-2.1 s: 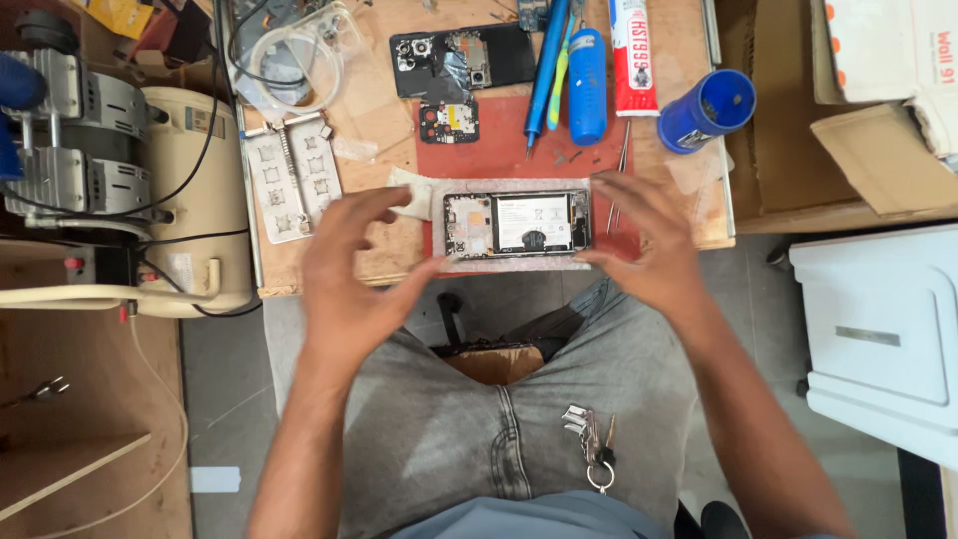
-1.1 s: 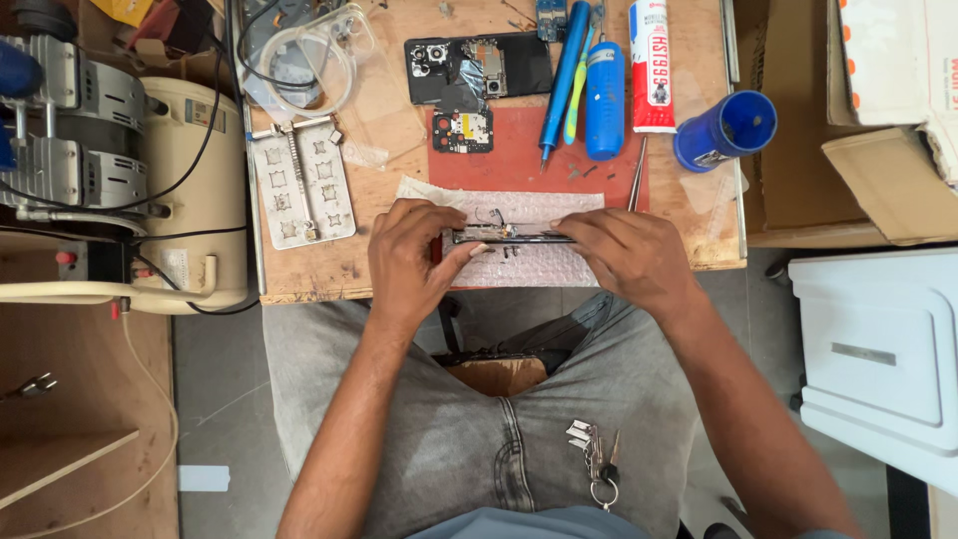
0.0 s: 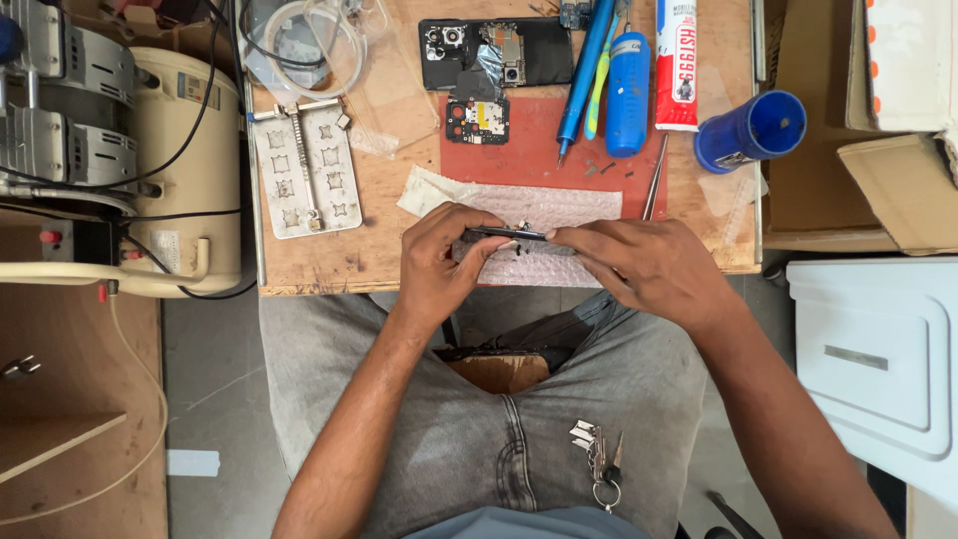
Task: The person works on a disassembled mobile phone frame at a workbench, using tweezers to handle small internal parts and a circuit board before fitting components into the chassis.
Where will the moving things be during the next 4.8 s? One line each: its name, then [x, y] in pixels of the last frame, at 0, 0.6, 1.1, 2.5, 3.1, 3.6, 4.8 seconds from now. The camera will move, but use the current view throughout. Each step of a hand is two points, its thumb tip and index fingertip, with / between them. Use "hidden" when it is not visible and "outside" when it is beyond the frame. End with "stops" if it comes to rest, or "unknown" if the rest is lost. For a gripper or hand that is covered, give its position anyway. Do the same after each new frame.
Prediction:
left hand: [503, 239]/[496, 223] [502, 239]/[495, 223] [503, 238]/[496, 222] [495, 277]/[485, 258] [487, 281]/[483, 256] [486, 309]/[495, 262] [481, 304]/[495, 268]
right hand: [579, 261]/[558, 233] [576, 260]/[548, 231] [567, 260]/[538, 229] [562, 281]/[557, 249] [517, 280]/[513, 269] [526, 266]/[518, 251] [515, 254]/[514, 243]

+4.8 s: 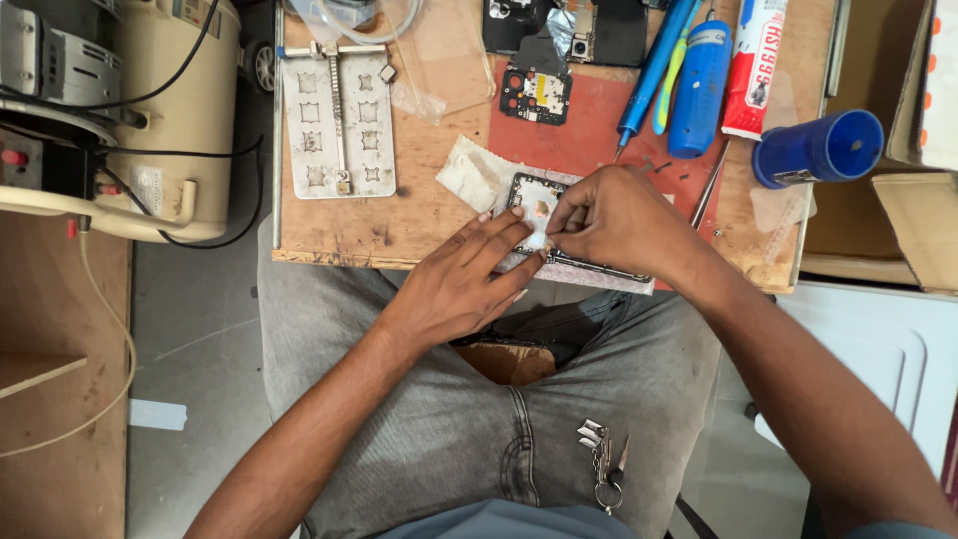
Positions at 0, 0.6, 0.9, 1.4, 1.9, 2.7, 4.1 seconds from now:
metal tweezers: [708, 189] [708, 189] [693, 213] [715, 191] [680, 255] [633, 282] [625, 278]
left hand: [515, 292]/[539, 257] [513, 303]/[538, 253] [520, 300]/[537, 253] [511, 303]/[534, 258] [507, 312]/[533, 269] [513, 306]/[530, 265] [514, 321]/[530, 265]
right hand: [558, 243]/[559, 231] [559, 245]/[560, 237] [701, 185]/[702, 182] [724, 220]/[730, 220] [621, 262]/[636, 248] [573, 268]/[592, 261] [568, 265]/[583, 260]

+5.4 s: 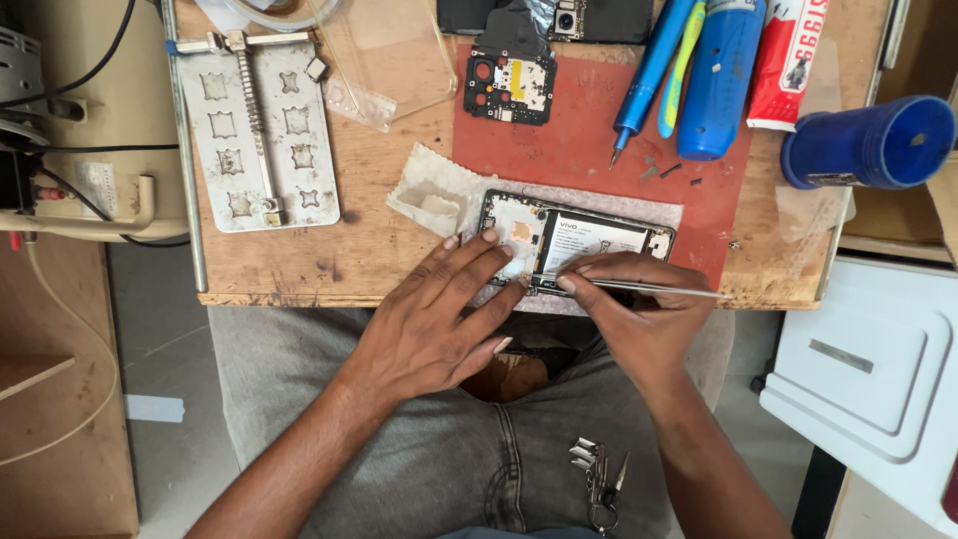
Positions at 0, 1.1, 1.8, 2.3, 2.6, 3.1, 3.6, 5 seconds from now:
metal tweezers: [632, 287] [623, 318] [636, 305] [635, 301] [638, 298] [633, 303] [751, 284] hidden
main circuit board with camera: [561, 18] [561, 18] [561, 18] [561, 18] [561, 18] [561, 18] [561, 18] outside
left hand: [500, 348]/[519, 287] [498, 347]/[519, 285] [505, 351]/[513, 282] [504, 347]/[516, 282] [500, 348]/[513, 281] [504, 339]/[512, 273] [508, 340]/[518, 274] [478, 292]/[489, 243]
right hand: [569, 277]/[585, 270] [562, 289]/[580, 292] [569, 284]/[590, 290] [569, 282]/[587, 287] [570, 279]/[591, 285] [566, 281]/[588, 287] [693, 272]/[706, 261] [599, 8]/outside

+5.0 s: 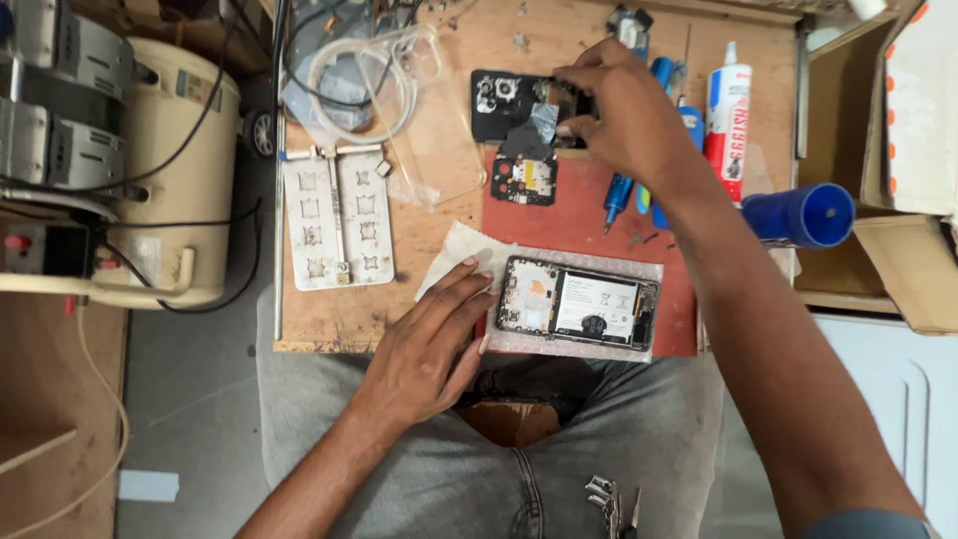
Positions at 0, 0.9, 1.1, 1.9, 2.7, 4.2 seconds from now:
main circuit board with camera: [561, 114] [646, 77] [674, 207] [618, 291] [600, 290] [587, 247]
left hand: [484, 337]/[492, 296] [509, 334]/[506, 284] [530, 292]/[534, 245] [557, 250]/[559, 244] [532, 263]/[540, 237] [601, 401]/[563, 318]
right hand: [566, 128]/[558, 74] [641, 98]/[653, 84] [665, 231]/[684, 227] [599, 298]/[601, 283] [589, 302]/[590, 286] [602, 242]/[612, 206]

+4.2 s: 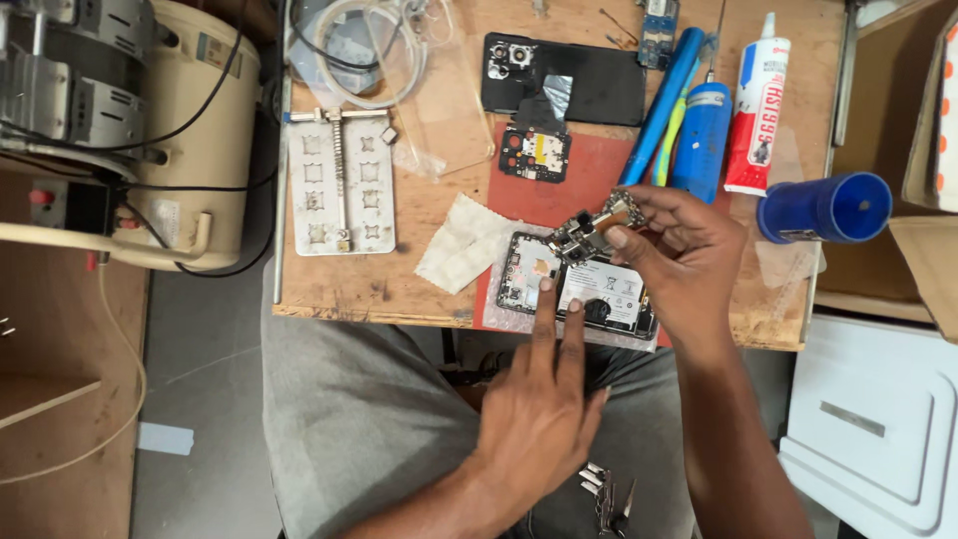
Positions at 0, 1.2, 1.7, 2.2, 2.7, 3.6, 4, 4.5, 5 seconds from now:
main circuit board with camera: [594, 228] [554, 252] [537, 271] stops
left hand: [604, 395]/[569, 308] [545, 366]/[562, 299] [542, 364]/[566, 299] [540, 364]/[562, 298] [543, 364]/[559, 304] [549, 365]/[549, 329] [547, 365]/[550, 331] [556, 381]/[561, 310] [570, 361]/[558, 290]
right hand: [614, 230]/[626, 193] [575, 243]/[579, 218] [550, 264]/[549, 237] [545, 261]/[544, 237] [522, 260]/[539, 239] [515, 260]/[535, 241] [515, 262]/[538, 242] [521, 263]/[548, 228] [607, 258]/[612, 250]

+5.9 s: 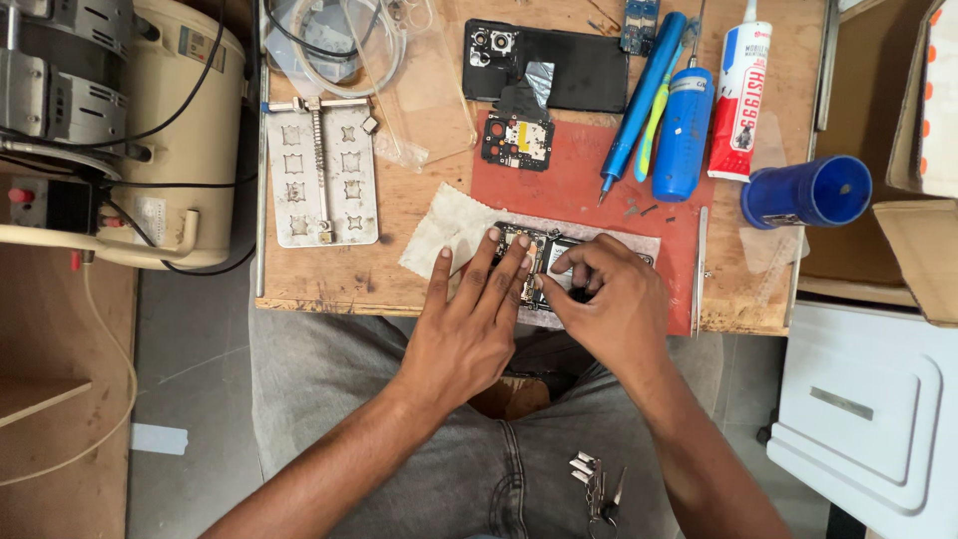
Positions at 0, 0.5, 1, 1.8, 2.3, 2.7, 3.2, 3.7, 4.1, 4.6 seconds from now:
left hand: [504, 322]/[520, 259] [503, 313]/[520, 260] [497, 319]/[518, 263] [497, 315]/[519, 259] [497, 320]/[516, 263] [495, 321]/[515, 259] [503, 309]/[505, 226] [503, 318]/[511, 225] [503, 318]/[512, 229] [503, 313]/[525, 242]
right hand: [542, 281]/[562, 268] [538, 293]/[568, 276] [538, 292]/[567, 277] [515, 320]/[514, 302] [522, 312]/[517, 300] [520, 313]/[515, 301] [542, 304]/[540, 290] [536, 250]/[535, 229] [567, 235]/[565, 229] [590, 234]/[596, 227]

